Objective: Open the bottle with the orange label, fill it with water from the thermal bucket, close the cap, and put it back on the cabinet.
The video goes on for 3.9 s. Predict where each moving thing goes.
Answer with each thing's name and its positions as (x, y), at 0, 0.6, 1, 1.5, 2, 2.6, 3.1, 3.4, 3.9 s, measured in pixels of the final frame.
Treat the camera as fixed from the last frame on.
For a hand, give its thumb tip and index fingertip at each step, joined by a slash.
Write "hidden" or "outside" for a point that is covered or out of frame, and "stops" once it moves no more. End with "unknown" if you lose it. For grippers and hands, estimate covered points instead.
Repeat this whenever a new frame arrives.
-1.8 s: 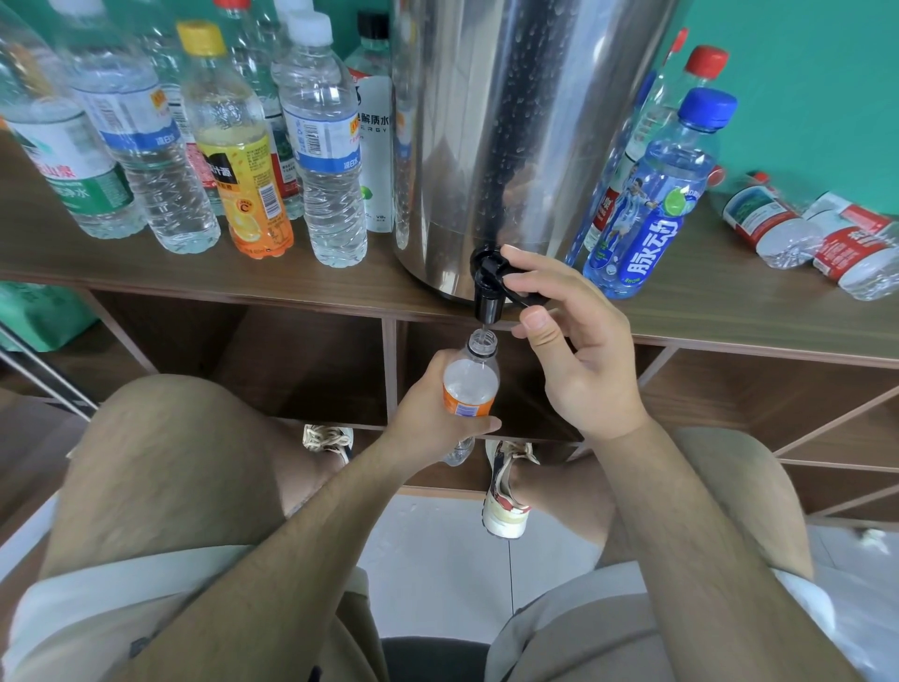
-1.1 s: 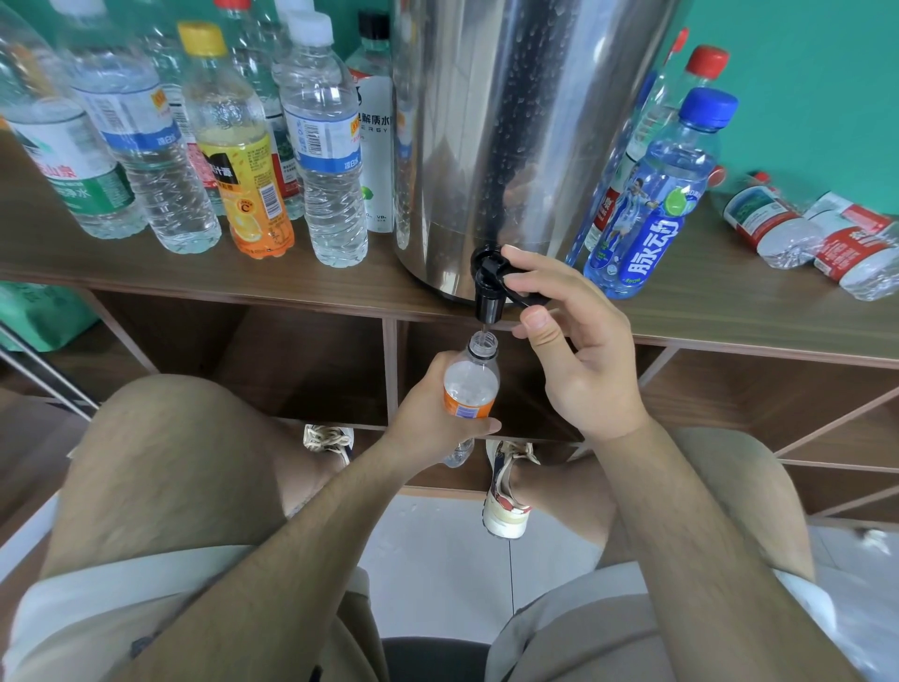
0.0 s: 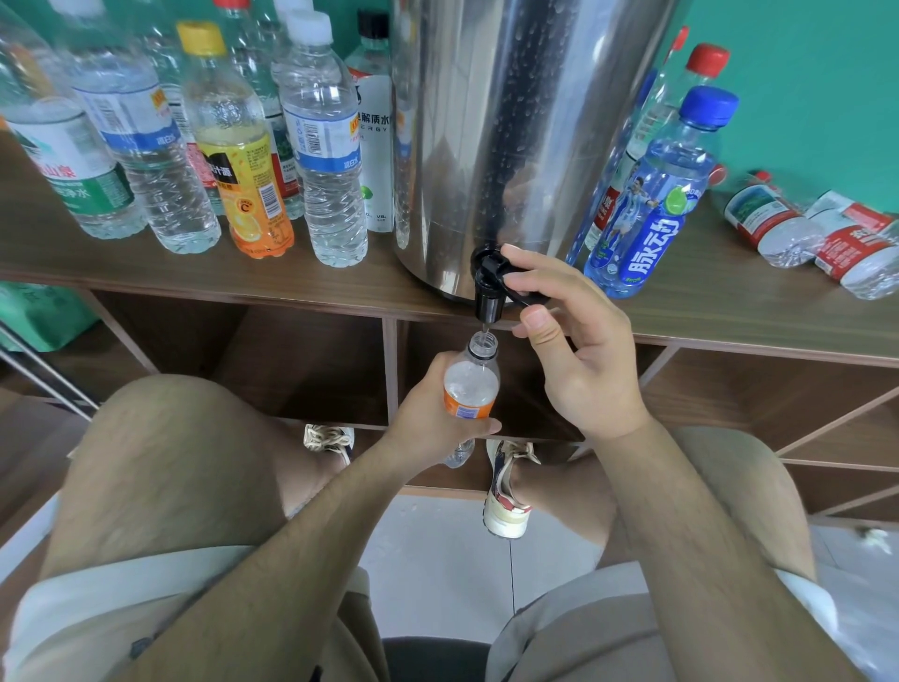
black tap lever: (511, 283) (512, 283) (511, 283) (511, 283) (511, 282) (513, 281) (511, 276) (505, 268) (497, 236)
right hand: (527, 303)/(508, 281) (528, 299)/(509, 275) (528, 297)/(509, 275) (529, 295)/(510, 272) (528, 298)/(510, 278) (536, 296)/(511, 276) (540, 286)/(510, 271) (534, 259)/(506, 265) (531, 250)/(528, 240)

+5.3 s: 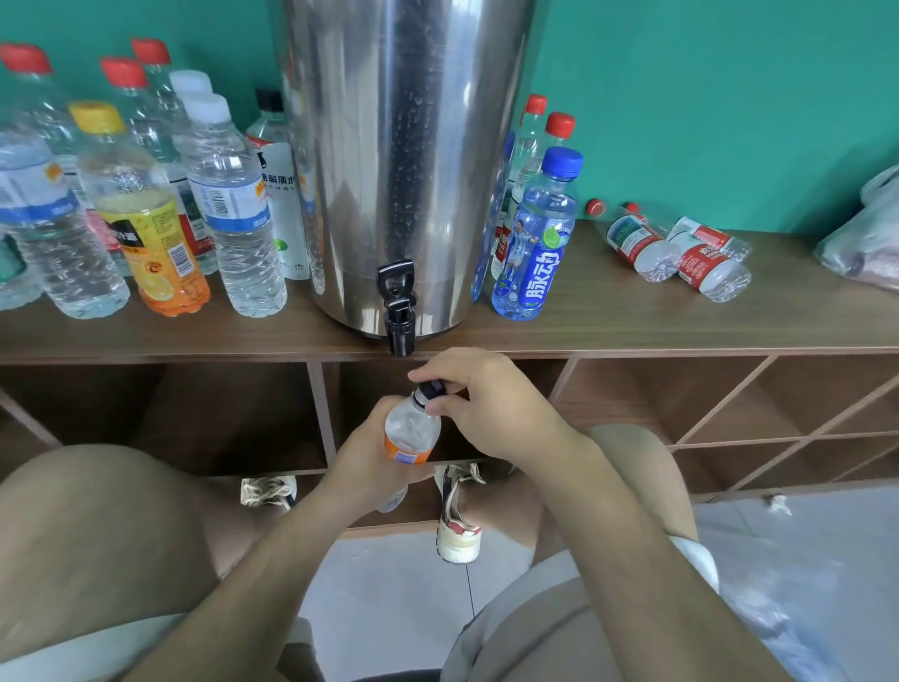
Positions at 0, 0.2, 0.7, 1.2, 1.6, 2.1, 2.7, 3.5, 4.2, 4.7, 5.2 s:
clear bottle with orange label: (407, 444) (407, 443) (407, 440) (411, 460) (405, 451) (409, 455) (402, 451) (407, 435) (491, 402) (721, 235) (650, 220)
black bottle cap: (431, 389) (430, 391) (429, 386) (434, 397) (427, 385) (437, 395) (438, 376) hidden hidden (773, 146) (667, 145)
left hand: (436, 465)/(413, 404) (435, 466)/(415, 404) (429, 465)/(419, 406) (440, 484)/(437, 416) (438, 475)/(430, 406) (440, 482)/(437, 408) (432, 474)/(428, 404) (426, 453)/(414, 384) (500, 420)/(487, 348) (725, 271)/(688, 203) (672, 241)/(631, 175)
right hand: (438, 401)/(415, 374) (428, 404)/(413, 373) (435, 400)/(415, 375) (450, 403)/(417, 379) (426, 386)/(414, 362) (407, 376)/(484, 394) (417, 352)/(469, 383) (475, 351)/(494, 397) (555, 300)/(595, 354) (838, 114)/(801, 197) (590, 286)/(621, 257)

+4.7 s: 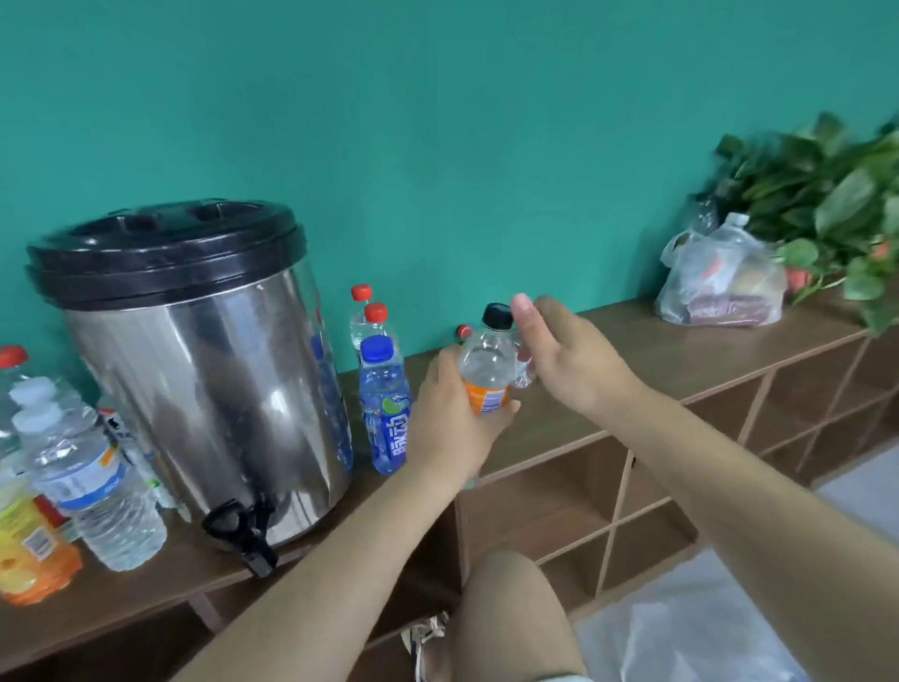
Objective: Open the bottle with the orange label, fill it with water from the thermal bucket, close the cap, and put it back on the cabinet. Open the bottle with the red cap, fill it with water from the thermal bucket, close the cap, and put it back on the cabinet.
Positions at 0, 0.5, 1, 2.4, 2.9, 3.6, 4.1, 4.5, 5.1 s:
clear bottle with orange label: (485, 391) (470, 362) (432, 325) (426, 334) stops
black bottle cap: (497, 316) (461, 304) (421, 274) stops
clear bottle with red and white label: (521, 366) (521, 366) (521, 366) (499, 397) (413, 544) (258, 666) (229, 655) (224, 681) (269, 651)
red bottle cap: (462, 332) (462, 332) (462, 332) (500, 332) (421, 409) hidden hidden (295, 577) (363, 501)
left hand: (517, 404)/(471, 358) (496, 370)/(449, 327) (456, 360)/(439, 318) (496, 424)/(469, 393) (420, 621)/(392, 531) outside/(272, 608) (263, 681)/(260, 613) outside/(260, 637) (304, 656)/(283, 595)
right hand: (514, 298)/(530, 347) (454, 420)/(474, 385) (436, 380)/(450, 347) (501, 438)/(514, 400) (402, 524)/(431, 460) (321, 562)/(344, 615) (276, 561)/(312, 588) (287, 592)/(280, 581) (357, 505)/(369, 493)

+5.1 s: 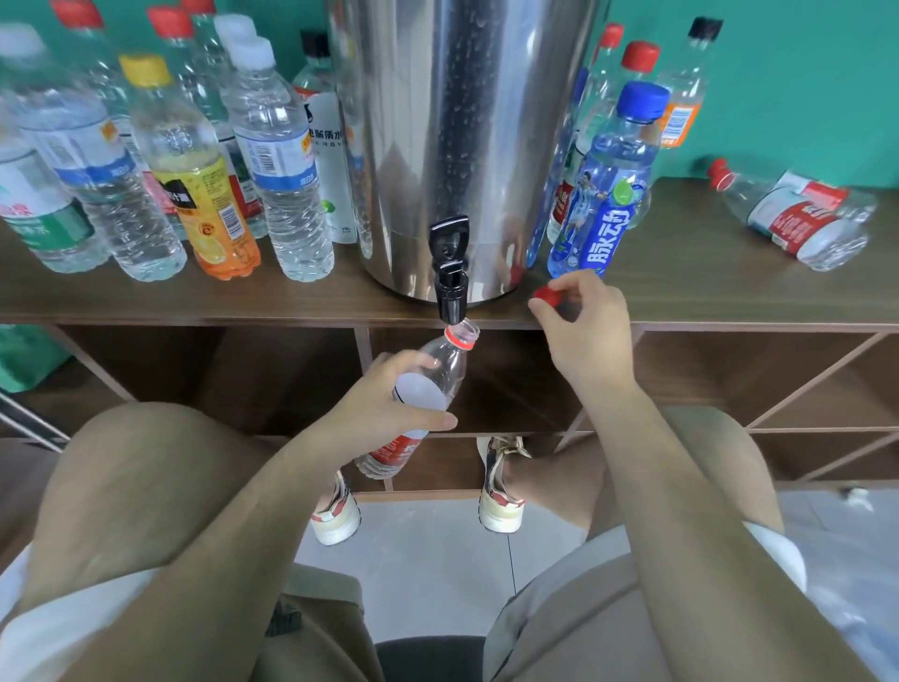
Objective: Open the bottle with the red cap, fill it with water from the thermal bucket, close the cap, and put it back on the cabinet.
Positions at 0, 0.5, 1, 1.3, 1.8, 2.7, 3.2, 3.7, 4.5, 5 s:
clear bottle with red and white label: (414, 402) (426, 400) (438, 395) stops
black tap lever: (449, 238) (449, 238) (450, 245) (445, 277) (464, 280) stops
left hand: (455, 416)/(440, 359) (466, 418)/(438, 362) (475, 410)/(448, 355) stops
right hand: (534, 302)/(549, 293) (529, 238)/(529, 211) (438, 257)/(442, 265) (470, 272)/(441, 270) (478, 296)/(470, 278) (490, 294)/(475, 280) stops

